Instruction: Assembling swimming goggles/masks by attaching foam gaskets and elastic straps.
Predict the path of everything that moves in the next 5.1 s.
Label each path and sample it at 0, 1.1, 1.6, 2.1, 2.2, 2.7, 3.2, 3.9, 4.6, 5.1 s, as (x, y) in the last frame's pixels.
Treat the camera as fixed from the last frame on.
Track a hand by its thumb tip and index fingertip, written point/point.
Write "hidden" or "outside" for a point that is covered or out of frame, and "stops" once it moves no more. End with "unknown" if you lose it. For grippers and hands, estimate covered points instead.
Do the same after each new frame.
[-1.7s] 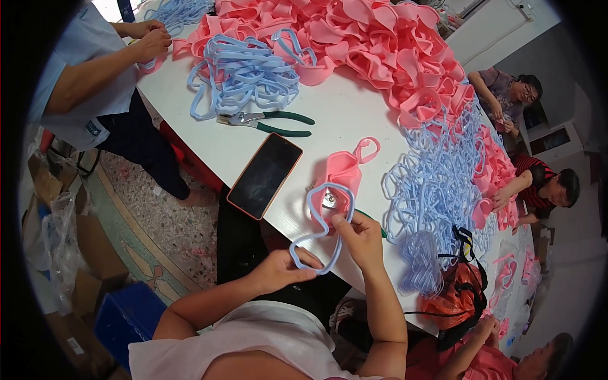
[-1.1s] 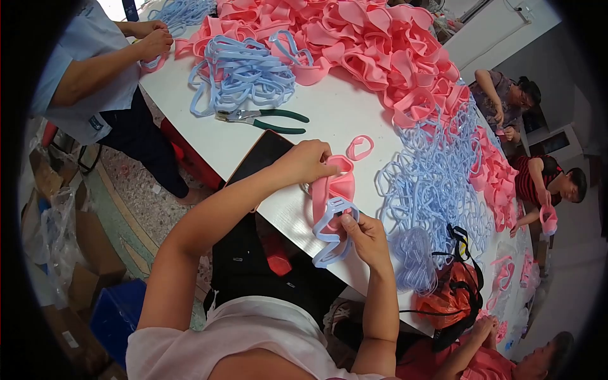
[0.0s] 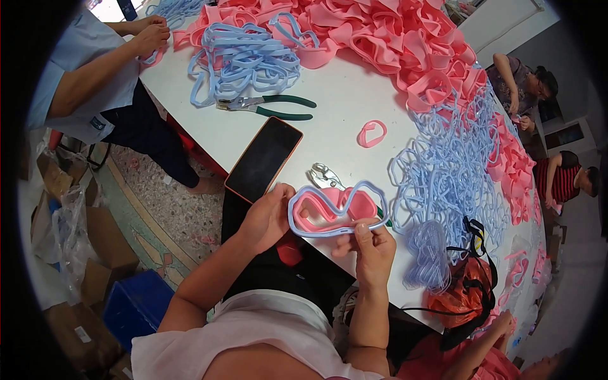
light blue mask frame: (338, 210) (331, 220) (330, 225) (333, 226) (333, 227) (333, 225) (330, 223) (328, 229) (327, 236) (336, 236)
pink silicone mask skirt: (331, 210) (328, 224) (331, 231) (332, 227) (333, 228) (335, 225) (330, 226) (326, 234) (325, 239) (335, 238)
left hand: (287, 193)/(292, 193) (316, 239)/(302, 230) (320, 234)/(307, 232) (324, 233)/(310, 231) (325, 237)/(312, 235) (320, 233)/(308, 230) (316, 233)/(306, 225) (324, 215)/(324, 195) (317, 208)/(327, 179) (327, 214)/(333, 193)
right hand: (361, 223)/(352, 222) (338, 200)/(353, 176) (357, 215)/(352, 186) (355, 206)/(363, 204) (359, 206)/(364, 204) (366, 203)/(372, 203) (345, 223)/(364, 212) (347, 219)/(355, 201) (332, 227)/(348, 191) (337, 231)/(350, 191)

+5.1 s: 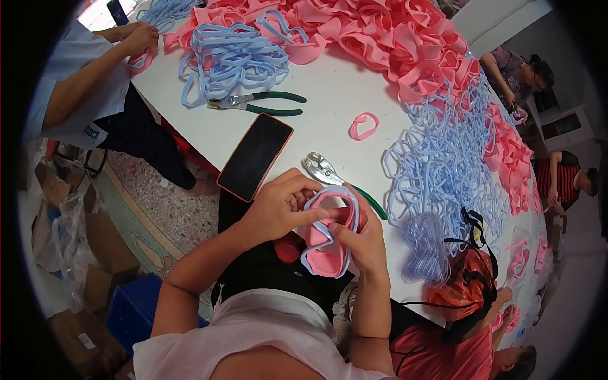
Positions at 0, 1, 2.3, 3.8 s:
light blue mask frame: (330, 231) (325, 207) (324, 203) (336, 222)
pink silicone mask skirt: (329, 233) (323, 209) (322, 206) (334, 227)
left hand: (320, 208)/(325, 187) (288, 172)/(294, 157) (281, 175)/(282, 155) (318, 237)/(312, 177)
right hand: (331, 225)/(343, 185) (374, 257)/(357, 217) (363, 216)/(365, 201) (429, 257)/(441, 248)

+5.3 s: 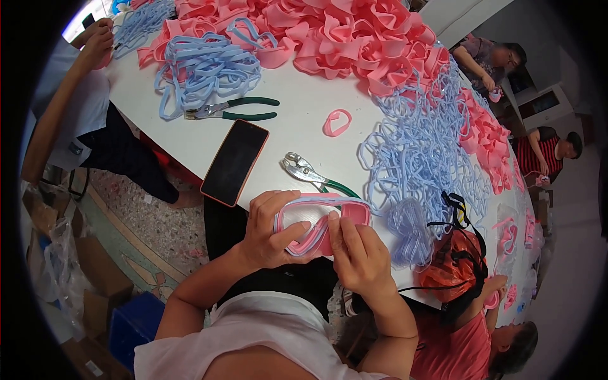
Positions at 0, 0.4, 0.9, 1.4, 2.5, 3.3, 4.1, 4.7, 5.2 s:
light blue mask frame: (321, 220) (319, 224) (316, 219) (313, 211) (312, 193) (297, 203) (287, 198) (252, 196) (249, 201)
pink silicone mask skirt: (323, 225) (320, 227) (316, 225) (311, 219) (310, 198) (297, 209) (286, 204) (251, 202) (249, 207)
clear mask lens: (313, 217) (311, 220) (313, 213) (310, 206) (312, 189) (297, 197) (289, 192) (255, 190) (252, 195)
thin light blue retaining rim: hidden hidden hidden hidden hidden hidden (401, 151) (417, 123) (402, 116)
left hand: (322, 251)/(306, 222) (319, 254)/(303, 229) (301, 247)/(274, 185) (312, 219)/(314, 209) (282, 193)/(281, 160) (282, 223)/(285, 193) (269, 215)/(266, 187) (238, 216)/(230, 186) (234, 223)/(226, 193)
right hand: (342, 244)/(335, 213) (337, 241)/(332, 215) (340, 220)/(340, 211) (334, 210)/(337, 209) (345, 209)/(350, 193) (341, 230)/(349, 202) (396, 144)/(398, 136) (437, 108)/(432, 113) (407, 104)/(410, 103)

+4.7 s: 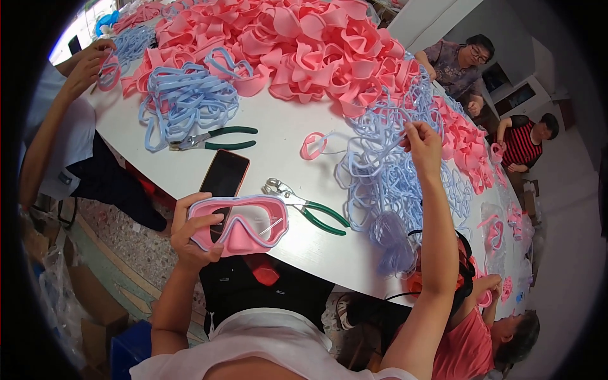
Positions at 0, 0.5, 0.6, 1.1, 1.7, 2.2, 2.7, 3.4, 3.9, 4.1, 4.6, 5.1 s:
light blue mask frame: (238, 222) (236, 228) (235, 227) (230, 227) (246, 224) (270, 234) (275, 251) (274, 250) (242, 237) (230, 235) (227, 240) (226, 241)
pink silicone mask skirt: (238, 228) (236, 233) (236, 233) (230, 232) (247, 228) (273, 241) (272, 246) (270, 247) (241, 228) (229, 226) (228, 233) (226, 232)
clear mask lens: (241, 217) (239, 222) (238, 221) (232, 221) (247, 218) (266, 230) (273, 251) (276, 259) (250, 245) (239, 243) (233, 248) (232, 249)
thin light blue retaining rim: (389, 139) (375, 132) (372, 129) (360, 167) (383, 125) (272, 239) (276, 258) (276, 257) (246, 245) (235, 243) (232, 249) (230, 250)
green-handled slip-joint pliers: (303, 203) (303, 203) (303, 203) (303, 203) (303, 203) (303, 203) (303, 203) (303, 203) (310, 201) (310, 193) (299, 219) (300, 216)
left hand: (227, 241)/(217, 214) (224, 248)/(215, 221) (224, 247)/(214, 220) (219, 246)/(209, 220) (239, 245)/(226, 215) (277, 267)/(236, 215) (275, 283)/(260, 247) (260, 257)/(262, 242) (229, 244)/(227, 228) (218, 244)/(215, 227) stops
right hand: (408, 122)/(404, 127) (379, 120)/(382, 119) (372, 118)/(373, 116) (363, 161)/(365, 161) (383, 137)/(377, 128) (289, 225)/(281, 212) (293, 250)/(286, 230) (286, 259)/(284, 235) (327, 221)/(330, 205) (333, 215)/(326, 202) (329, 207)/(322, 196) (331, 199)/(321, 185)

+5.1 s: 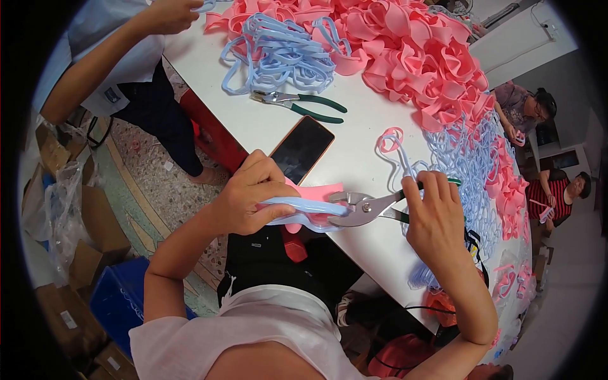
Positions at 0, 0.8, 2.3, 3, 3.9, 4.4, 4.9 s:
light blue mask frame: (304, 209) (301, 183) (356, 211) (355, 231) (346, 219) (352, 209) (361, 212)
pink silicone mask skirt: (307, 199) (302, 191) (357, 210) (359, 223) (353, 215) (357, 201) (373, 197)
clear mask lens: (308, 218) (304, 177) (358, 204) hidden (343, 209) (348, 205) hidden
thin light blue retaining rim: (305, 218) (301, 186) (355, 213) (355, 235) (344, 223) (351, 213) (358, 218)
green-handled slip-joint pliers: (383, 206) (379, 195) (399, 198) stops
left hand: (291, 213)/(296, 195) (274, 170)/(276, 167) (338, 192)/(336, 181) (358, 225)/(369, 208) (341, 184)/(346, 178) (341, 192)/(343, 178) (358, 216)/(367, 197)
right hand: (414, 200)/(411, 184) (375, 214)/(392, 211) (382, 206)/(389, 191) (367, 230)/(372, 217) (373, 224)/(368, 189) (376, 211)/(391, 192) (367, 217)/(374, 206)

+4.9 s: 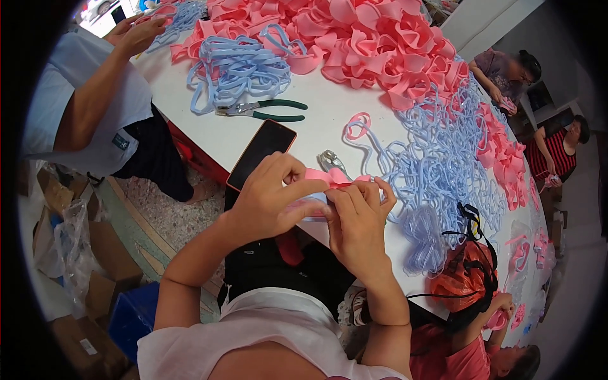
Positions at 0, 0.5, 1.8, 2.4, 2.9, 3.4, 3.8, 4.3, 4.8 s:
light blue mask frame: (318, 201) (317, 212) (294, 173) (270, 171) (260, 169) (271, 180) (268, 181) (265, 177) (273, 180)
pink silicone mask skirt: (328, 184) (321, 195) (297, 163) (271, 159) (261, 157) (274, 166) (272, 165) (268, 158) (275, 160)
clear mask lens: hidden hidden (301, 175) (276, 169) (265, 168) (275, 183) hidden hidden hidden
thin light blue retaining rim: (316, 208) (317, 217) (294, 178) (270, 176) (260, 174) (272, 186) (269, 188) (266, 182) (274, 186)
green-handled slip-joint pliers: (342, 174) (342, 174) (353, 191) (350, 183) (353, 204) (346, 202) (347, 201) (351, 195) (351, 197)
left hand: (316, 205)/(319, 185) (306, 213)/(311, 199) (289, 181)/(289, 168) (261, 179)/(259, 165) (248, 174)/(247, 160) (260, 186)/(260, 172) (260, 188)/(258, 176) (256, 178)/(256, 165) (261, 184)/(259, 171)
right hand: (328, 206)/(330, 193) (337, 220)/(339, 199) (371, 224)/(379, 199) (369, 207)/(371, 197) (379, 238)/(356, 219) (393, 224)/(368, 195) (392, 212)/(378, 193) (393, 205)/(390, 195) (395, 210)/(383, 189)

